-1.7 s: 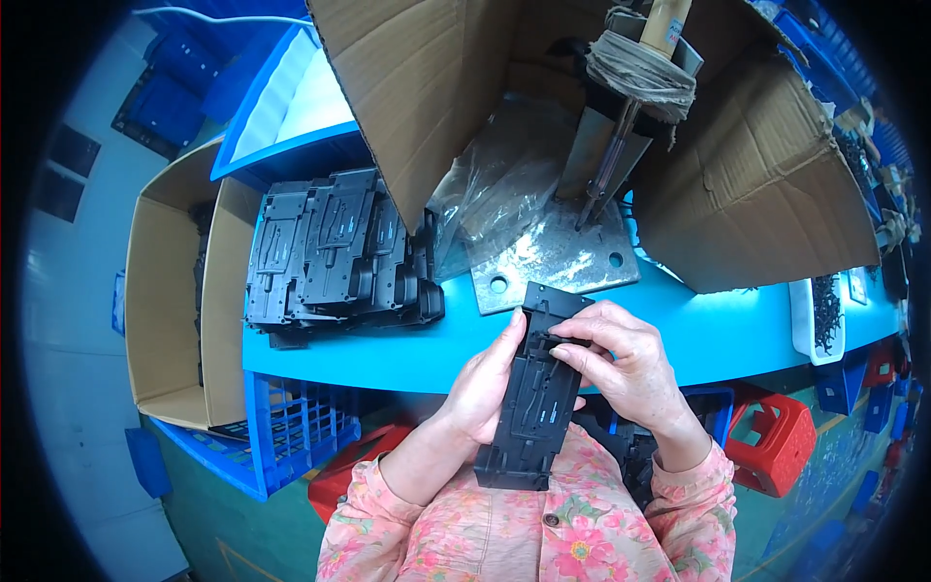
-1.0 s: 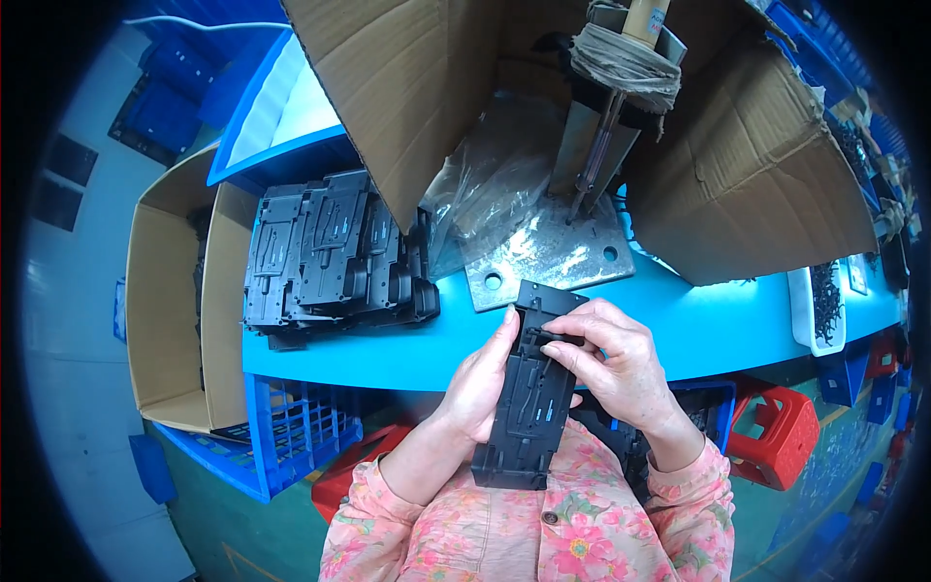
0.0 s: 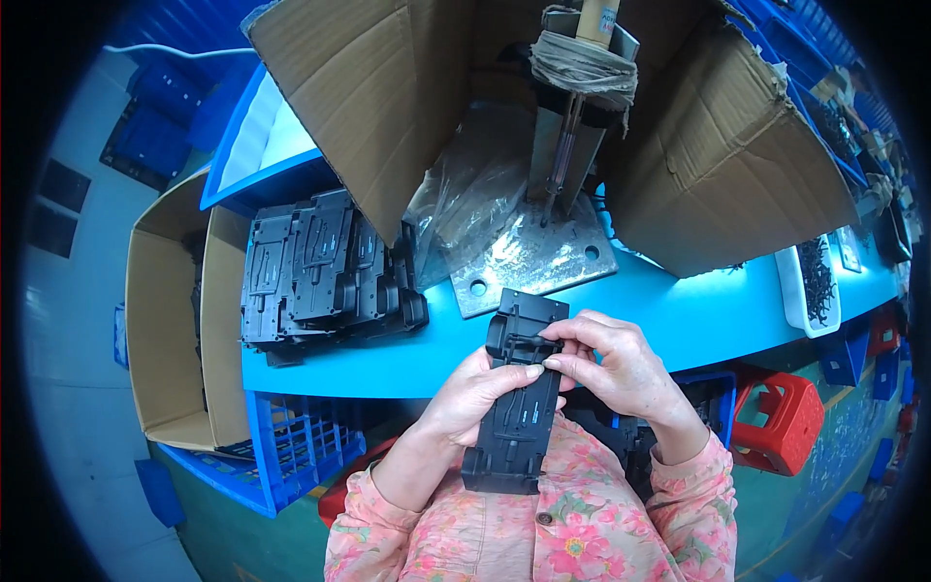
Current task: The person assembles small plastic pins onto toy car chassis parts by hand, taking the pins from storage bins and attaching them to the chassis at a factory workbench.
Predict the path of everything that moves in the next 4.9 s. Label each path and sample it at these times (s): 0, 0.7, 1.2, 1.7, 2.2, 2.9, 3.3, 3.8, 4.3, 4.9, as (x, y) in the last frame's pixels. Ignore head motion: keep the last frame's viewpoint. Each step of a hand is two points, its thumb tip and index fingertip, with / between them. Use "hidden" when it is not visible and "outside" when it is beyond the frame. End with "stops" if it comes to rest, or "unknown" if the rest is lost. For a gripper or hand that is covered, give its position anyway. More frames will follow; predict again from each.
black plastic toy car chassis: (518, 393) (508, 398) (505, 401) (503, 399) (504, 398) (502, 396) (502, 392) (503, 394) (503, 401) (497, 404)
left hand: (536, 372)/(548, 348) (526, 386)/(547, 351) (529, 388)/(549, 356) (526, 390)/(545, 349) (528, 390)/(545, 346) (522, 391)/(540, 344) (526, 388)/(533, 337) (526, 391)/(537, 351) (527, 398)/(540, 362) (517, 398)/(532, 363)
right hand: (559, 362)/(548, 336) (548, 369)/(540, 347) (553, 372)/(554, 351) (553, 372)/(550, 351) (554, 372)/(551, 355) (550, 370)/(548, 355) (548, 371)/(548, 352) (550, 376)/(545, 359) (546, 380)/(538, 363) (536, 378)/(531, 359)

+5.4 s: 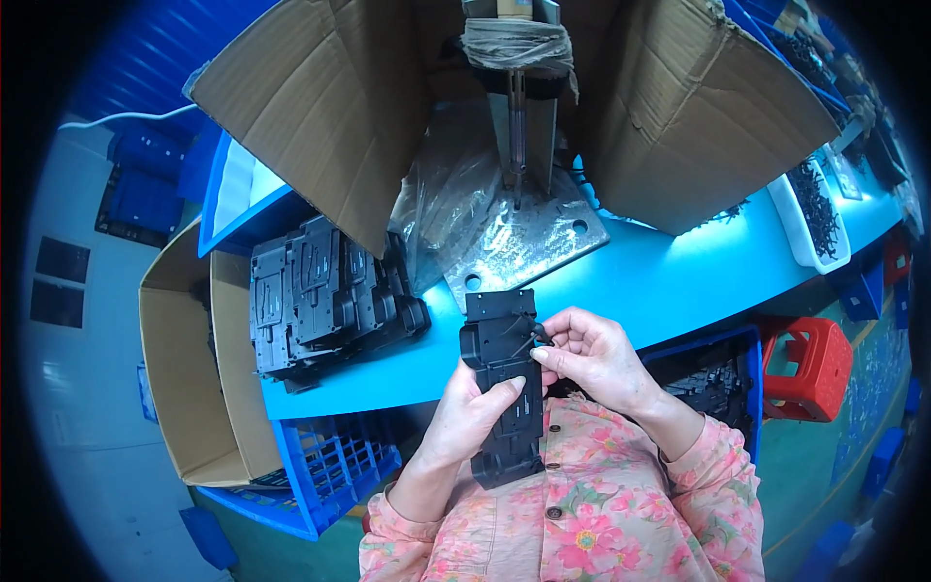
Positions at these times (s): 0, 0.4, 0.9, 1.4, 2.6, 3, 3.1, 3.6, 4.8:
black plastic toy car chassis: (503, 388) (502, 388) (502, 391) (506, 398) (513, 456) (515, 467) stops
small black plastic pin: (538, 335) (542, 335) (540, 343) (539, 363) (543, 432) (544, 440) (543, 441) (542, 441) (531, 443)
left hand: (524, 380)/(529, 341) (522, 378)/(524, 337) (521, 383)/(519, 337) (525, 397)/(527, 349) (538, 453)/(537, 424) (538, 473)/(541, 435) stops
right hand: (541, 356)/(539, 340) (543, 355)/(542, 343) (544, 362)/(539, 346) (548, 374)/(544, 358) (547, 444)/(546, 423) (544, 456)/(551, 439) (544, 456)/(550, 439) (543, 456)/(545, 437) (533, 453)/(531, 437)

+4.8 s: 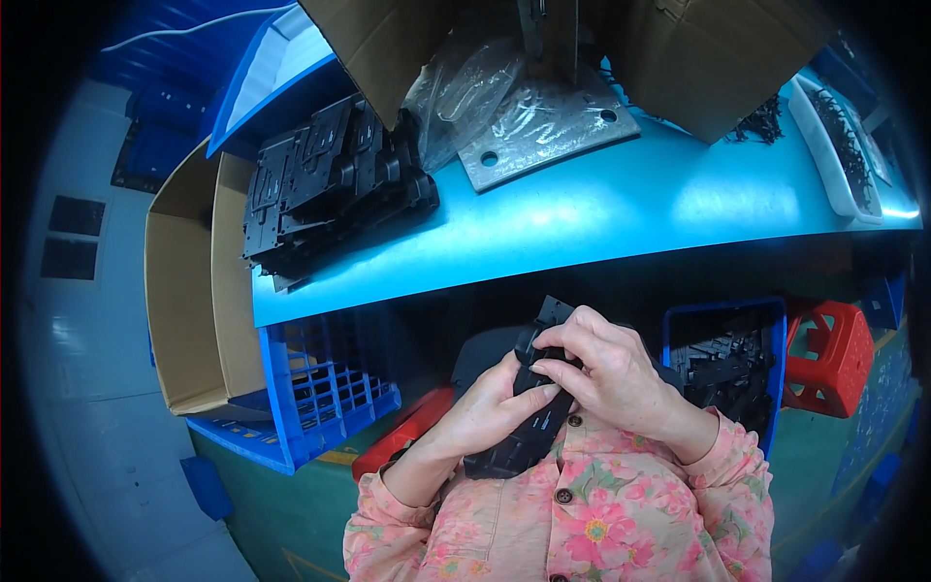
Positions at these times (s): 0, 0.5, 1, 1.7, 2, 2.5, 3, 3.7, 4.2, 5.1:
black plastic toy car chassis: (529, 391) (532, 390) (526, 380) (532, 369) (526, 370) (517, 372) (515, 372) (513, 374) (520, 376) (513, 259)
left hand: (553, 390)/(557, 358) (559, 386)/(563, 357) (547, 382)/(549, 346) (554, 375)/(532, 316) (550, 377)/(527, 316) (529, 379)/(515, 335) (527, 383)/(511, 337) (527, 385)/(510, 338) (533, 386)/(516, 339) (524, 276)/(507, 208)
right hand: (549, 366)/(549, 345) (554, 367)/(551, 346) (573, 363)/(567, 341) (571, 349)/(562, 327) (570, 352)/(553, 333) (565, 363)/(533, 336) (557, 370)/(528, 340) (568, 377)/(530, 344) (560, 385)/(536, 347) (550, 228)/(527, 195)

